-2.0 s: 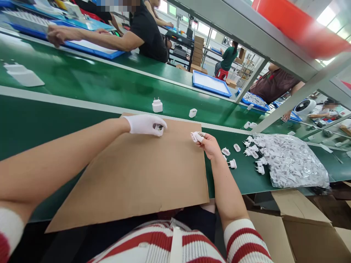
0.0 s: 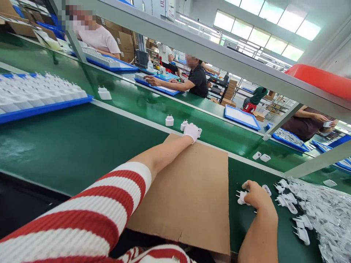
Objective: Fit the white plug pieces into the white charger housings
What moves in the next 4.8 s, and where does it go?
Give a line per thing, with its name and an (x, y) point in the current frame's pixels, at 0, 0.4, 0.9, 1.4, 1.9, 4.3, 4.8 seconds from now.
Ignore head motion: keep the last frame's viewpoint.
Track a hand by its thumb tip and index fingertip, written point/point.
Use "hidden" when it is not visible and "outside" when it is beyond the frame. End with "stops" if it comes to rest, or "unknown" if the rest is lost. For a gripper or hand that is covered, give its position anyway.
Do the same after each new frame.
white charger housing: (199, 132) (213, 152) (217, 167) (214, 165) (210, 164) (188, 132) (188, 132)
white two-pin plug piece: (242, 197) (240, 178) (242, 169) (224, 172) (216, 165) (189, 129) (189, 129)
white charger housing: (257, 156) (257, 156) (257, 156) (257, 156) (257, 156) hidden (211, 167)
left hand: (200, 135)/(197, 130) (206, 154)/(207, 151) (214, 172)/(214, 159) (213, 170)/(214, 166) (216, 171)/(212, 169) unknown
right hand: (245, 199)/(242, 188) (237, 180)/(232, 173) (234, 164)/(234, 162) (221, 171)/(224, 168) (219, 167)/(215, 162) (222, 166)/(226, 163) (219, 165)/(219, 161)

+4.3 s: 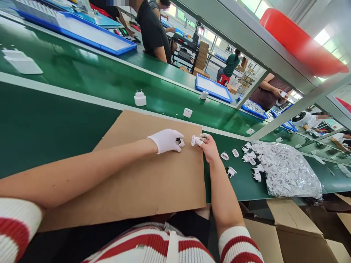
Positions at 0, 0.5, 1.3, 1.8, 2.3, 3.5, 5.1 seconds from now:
white charger housing: hidden (179, 141) (175, 139) (181, 141) (166, 107) (154, 103) (154, 103)
white two-pin plug piece: (196, 141) (191, 140) (185, 141) (186, 142) (174, 106) (153, 99) (153, 99)
white charger housing: (188, 113) (188, 113) (188, 113) (188, 113) (188, 113) (180, 140) hidden
white two-pin plug piece: (225, 156) (225, 156) (225, 156) (225, 156) (222, 155) (189, 143) hidden
right hand: (194, 140)/(199, 137) (192, 140)/(192, 135) (191, 145)/(188, 145) (189, 144)/(185, 141) (226, 158)/(224, 152) (188, 144)/(189, 139) (259, 165)/(264, 162)

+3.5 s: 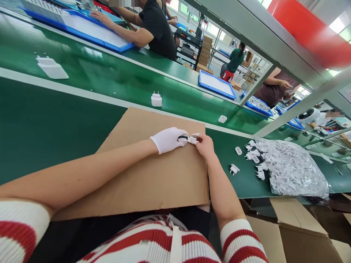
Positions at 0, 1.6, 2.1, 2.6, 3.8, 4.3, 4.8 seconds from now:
white charger housing: (183, 137) hidden (100, 86) stops
white two-pin plug piece: (192, 140) hidden (93, 83) stops
right hand: (191, 141)/(192, 136) (262, 163)/(267, 160) unknown

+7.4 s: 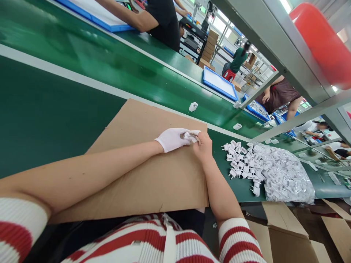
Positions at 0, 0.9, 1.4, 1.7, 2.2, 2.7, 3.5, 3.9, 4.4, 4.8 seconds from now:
white charger housing: (185, 137) (180, 110) (155, 94) (116, 69) stops
white two-pin plug piece: (191, 137) (188, 111) (150, 85) (112, 59) stops
white charger housing: (193, 107) (193, 107) (183, 100) (177, 96) (196, 138) (193, 137) (200, 137) (180, 100) (86, 52) (86, 52)
white two-pin plug piece: hidden hidden (229, 141) (239, 147) (212, 150) (206, 138) (208, 138) (184, 95) (80, 41) (80, 41)
white charger housing: (237, 126) (237, 126) (237, 126) (237, 126) (237, 126) (237, 126) (237, 126) (237, 126) (223, 133) (215, 137)
white two-pin plug piece: hidden hidden hidden hidden hidden hidden hidden (227, 143) (210, 138) (210, 134)
left hand: (193, 141)/(191, 140) (183, 114)/(177, 116) (180, 105)/(176, 89) (174, 109)/(177, 105) (193, 142)/(190, 140) (194, 141)/(191, 138) (193, 136)/(188, 135) (179, 102)/(168, 97) (198, 112)/(191, 106) (195, 137)/(200, 133)
right hand: (195, 140)/(189, 136) (219, 142)/(216, 135) (213, 138)/(215, 136) (207, 132)/(208, 132) (198, 144)/(198, 142) (202, 137)/(200, 129) (203, 136)/(204, 126) (227, 147)/(227, 141) (208, 136)/(211, 135) (210, 134)/(211, 131)

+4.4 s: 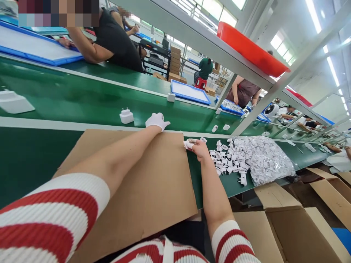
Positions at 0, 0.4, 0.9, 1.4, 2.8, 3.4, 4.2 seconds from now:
white charger housing: (183, 135) (177, 143) (167, 149) (152, 147) hidden outside outside
white two-pin plug piece: (189, 145) (188, 141) (186, 142) (175, 146) hidden (131, 113) (131, 113)
white charger housing: (215, 129) (215, 129) (215, 129) (215, 129) (215, 129) (174, 125) (166, 148)
white two-pin plug piece: hidden hidden hidden hidden (198, 144) (179, 149) (181, 145)
left hand: (171, 124)/(163, 120) (172, 148)/(178, 143) (175, 153)/(175, 148) (177, 152)/(172, 152) (163, 115)/(155, 107) (176, 134)/(176, 133) (176, 152)/(173, 150)
right hand: (184, 143)/(188, 142) (185, 141)/(186, 137) (183, 141)/(183, 137) (179, 149)/(171, 144) (195, 142)/(196, 144) (175, 149)/(179, 145) (175, 143)/(176, 139)

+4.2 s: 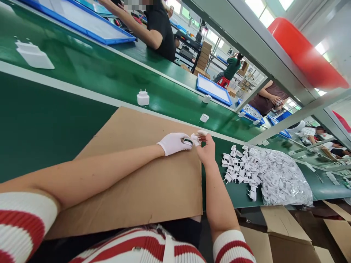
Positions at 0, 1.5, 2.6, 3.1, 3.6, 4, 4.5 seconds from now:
white charger housing: (187, 141) (185, 141) (164, 105) stops
white two-pin plug piece: (195, 140) (189, 141) hidden hidden (159, 98) stops
white charger housing: (204, 118) (204, 118) hidden hidden hidden (185, 142) (182, 141)
white two-pin plug piece: hidden hidden hidden (206, 140) (201, 142) (196, 141) (187, 140)
left hand: (192, 147)/(189, 144) (192, 147)/(189, 144) (191, 111)/(185, 116) unknown
right hand: (194, 138)/(195, 134) (196, 145)/(188, 142) (223, 155)/(224, 151) (205, 148)/(205, 145) (197, 143)/(201, 135) (193, 141)/(194, 135) (194, 145)/(187, 143)

